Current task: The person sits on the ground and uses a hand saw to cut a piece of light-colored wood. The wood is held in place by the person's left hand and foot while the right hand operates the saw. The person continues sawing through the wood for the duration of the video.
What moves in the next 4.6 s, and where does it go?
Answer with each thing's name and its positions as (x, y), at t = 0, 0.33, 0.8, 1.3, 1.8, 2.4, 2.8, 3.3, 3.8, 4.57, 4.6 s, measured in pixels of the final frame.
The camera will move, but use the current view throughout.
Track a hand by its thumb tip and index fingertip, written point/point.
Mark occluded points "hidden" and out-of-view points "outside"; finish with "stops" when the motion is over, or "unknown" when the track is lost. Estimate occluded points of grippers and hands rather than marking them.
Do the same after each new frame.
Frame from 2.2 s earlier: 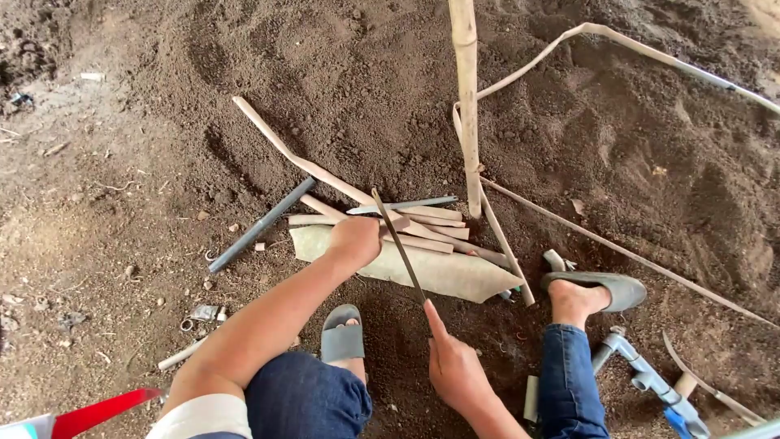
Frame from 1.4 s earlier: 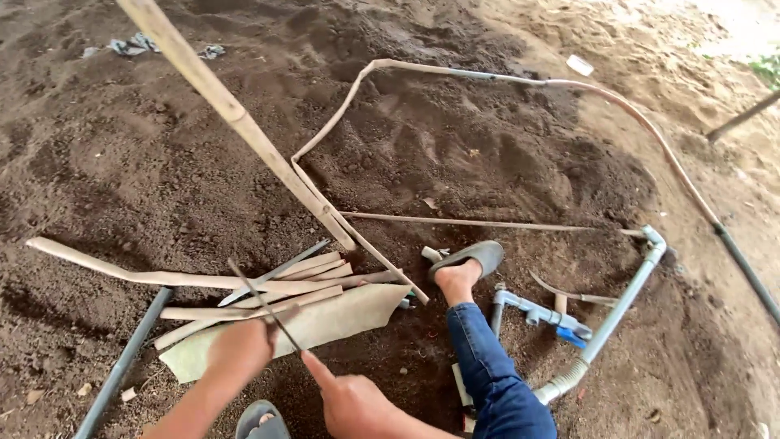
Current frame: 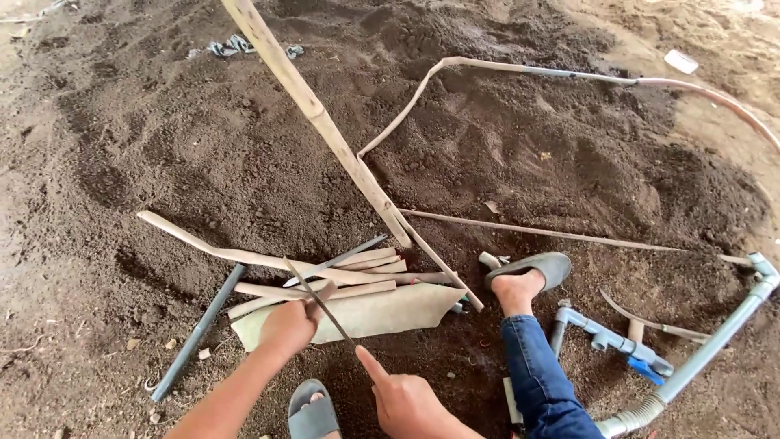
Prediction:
hand saw with black handle: (324, 309) (321, 314) (331, 299) (332, 291) (323, 306) (325, 298) (328, 295) (354, 284) (334, 289) (323, 279) (324, 287)
short brownish stick piece: (317, 301) (309, 303) (337, 313) (344, 309) (304, 285) (331, 303) (332, 301) (330, 290) (333, 285) (334, 286) (322, 283)
left hand: (315, 310)/(312, 323) (314, 310)/(308, 327) (339, 312)/(340, 317) (336, 324)/(330, 334) (310, 286)/(308, 316) (322, 318)/(320, 331) (336, 314)/(324, 328) (329, 308)/(329, 298) (323, 306)/(324, 305) (318, 299)/(311, 313) (313, 297)/(306, 315)
right hand: (379, 391)/(368, 346) (378, 385)/(365, 344) (381, 376)/(371, 336) (385, 368)/(372, 326) (386, 376)/(371, 338) (382, 372)/(366, 332) (386, 369)/(375, 327) (393, 361)/(387, 314) (390, 363)/(375, 325) (383, 355)/(370, 319) (384, 357)/(371, 321)

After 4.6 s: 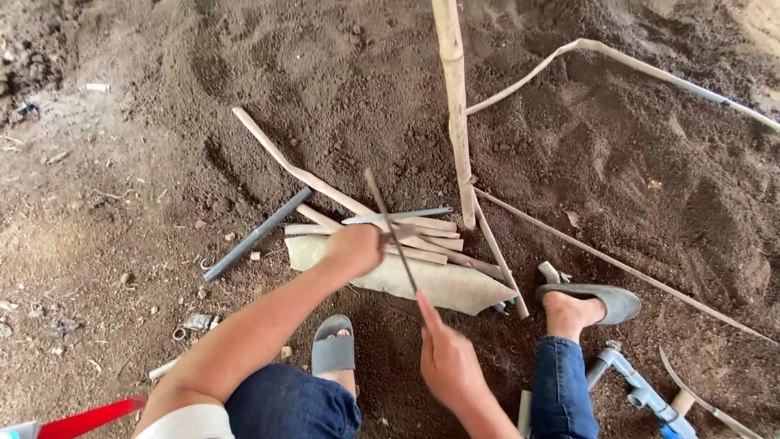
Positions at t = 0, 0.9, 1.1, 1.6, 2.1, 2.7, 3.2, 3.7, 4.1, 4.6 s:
hand saw with black handle: (395, 240) (394, 237) (391, 253) (398, 265) (395, 259) (393, 206) (443, 243) (439, 265) (436, 267) (424, 268)
short brownish stick piece: (391, 235) (389, 232) (380, 224) (384, 237) (373, 225) (384, 202) (437, 232) (432, 237) (432, 245) (418, 240)
left hand: (379, 245)/(367, 258) (377, 243)/(367, 257) (369, 236)/(358, 254) (372, 245)/(360, 257) (369, 236)/(359, 251) (387, 220)/(381, 227) (426, 247)/(423, 247) (416, 244)/(410, 251) (413, 255)/(407, 259) (399, 252)/(392, 260)
right hand: (427, 328)/(428, 290) (430, 325)/(429, 284) (427, 351)/(424, 305) (432, 360)/(427, 317) (436, 348)/(429, 307) (435, 287)/(428, 246) (454, 345)/(463, 298) (449, 372)/(457, 324) (445, 374)/(456, 325) (445, 374)/(450, 323)

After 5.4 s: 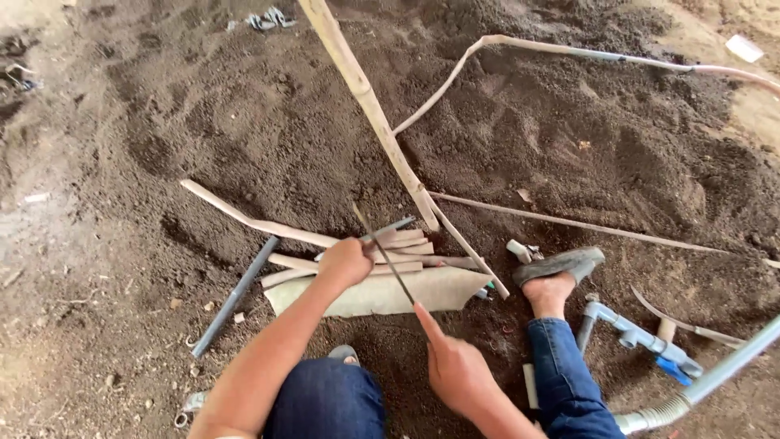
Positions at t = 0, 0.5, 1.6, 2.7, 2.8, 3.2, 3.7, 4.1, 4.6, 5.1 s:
hand saw with black handle: (388, 261) (393, 270) (389, 268) (392, 264) (396, 266) (403, 272) (406, 269) (400, 262) (394, 240) (390, 252)
short brownish stick piece: (375, 241) (375, 243) (371, 242) (393, 252) (382, 245) (381, 248) (396, 252) (393, 252) (407, 267) (390, 248)
left hand: (366, 258)/(361, 268) (372, 258)/(362, 268) (368, 257)/(358, 271) (382, 268)/(369, 276) (378, 257)/(367, 269) (378, 263)/(369, 267) (386, 265)/(382, 266) (384, 263)/(377, 272) (396, 268)/(390, 282) (378, 267)/(377, 272)
right hand: (433, 346)/(426, 302) (439, 363)/(429, 313) (436, 355)/(427, 308) (429, 350)/(423, 312) (435, 352)/(427, 316) (443, 363)/(436, 319) (446, 357)/(438, 314) (445, 353)/(435, 309) (437, 326)/(429, 282) (437, 335)/(429, 291)

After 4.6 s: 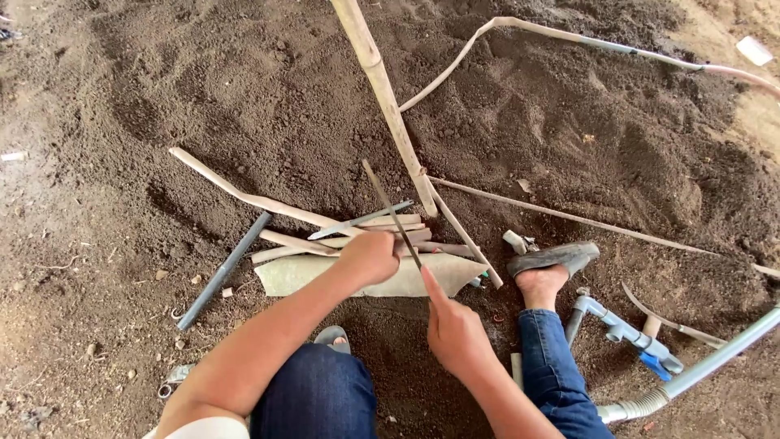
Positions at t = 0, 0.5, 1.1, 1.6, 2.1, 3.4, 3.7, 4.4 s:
hand saw with black handle: (396, 221) (391, 233) (400, 242) (401, 234) (398, 245) (393, 234) (392, 247) (395, 245)
short brownish stick piece: (407, 249) (391, 229) (392, 225) (405, 242) (388, 229) (401, 255) (386, 241) (384, 231)
left hand: (396, 249)/(388, 262) (377, 247)/(376, 252) (388, 242)/(377, 249) (391, 259)/(391, 263) (385, 244)/(379, 251) (392, 266)/(383, 279) (376, 256)/(369, 269) (376, 246)/(367, 256)
right hand: (435, 309)/(430, 266) (434, 318)/(429, 274) (446, 335)/(437, 290) (441, 321)/(435, 280) (444, 336)/(438, 291) (432, 324)/(427, 281) (433, 339)/(424, 295) (438, 335)/(432, 290)

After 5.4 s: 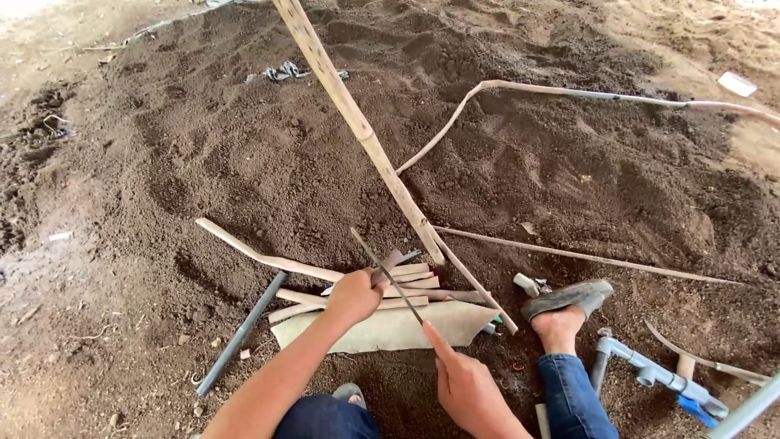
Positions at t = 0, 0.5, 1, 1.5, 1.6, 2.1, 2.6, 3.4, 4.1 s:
short brownish stick piece: (383, 268) (394, 284) (386, 280) (373, 269) (378, 274) (400, 293) (404, 290) (382, 264) (382, 264)
left hand: (381, 283)/(373, 293) (388, 299)/(383, 306) (375, 294)/(371, 304) (368, 282)/(359, 297) (369, 291)/(360, 302) (393, 304)/(382, 316) (395, 301)/(388, 311) (381, 279)/(374, 292) (377, 276)/(367, 291)
right hand: (443, 365)/(431, 322) (444, 369)/(429, 323) (439, 372)/(423, 327) (440, 377)/(426, 334) (440, 386)/(426, 341) (441, 369)/(430, 324) (438, 360)/(427, 316) (442, 374)/(432, 326) (445, 381)/(430, 331)

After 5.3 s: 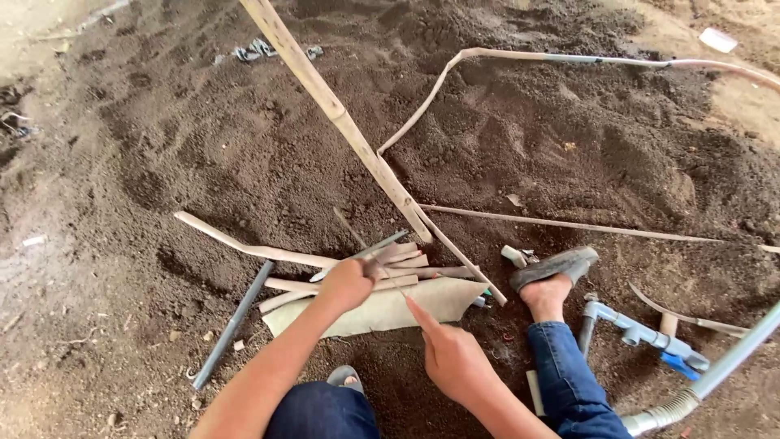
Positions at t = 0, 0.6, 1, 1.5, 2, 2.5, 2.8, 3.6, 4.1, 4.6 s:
hand saw with black handle: (375, 259) (380, 270) (386, 280) (385, 274) (383, 260) (390, 278) (395, 283) (389, 274) (386, 276) (379, 272)
short brownish stick piece: (379, 260) (377, 260) (372, 255) (367, 250) (388, 262) (370, 252) (366, 248) (362, 239) (366, 247) (379, 260)
left hand: (371, 275)/(366, 290) (374, 276)/(365, 289) (368, 268)/(357, 281) (365, 267)/(358, 278) (383, 274)/(371, 289) (371, 264)/(360, 279) (366, 262)/(357, 274) (359, 254)/(352, 265) (364, 256)/(355, 276) (367, 280)/(360, 290)
right hand: (428, 338)/(412, 295) (438, 354)/(420, 310) (450, 372)/(431, 323) (448, 362)/(429, 315) (439, 347)/(421, 303) (454, 364)/(434, 317) (464, 367)/(442, 324) (457, 362)/(437, 319) (451, 363)/(430, 321) (440, 355)/(422, 312)

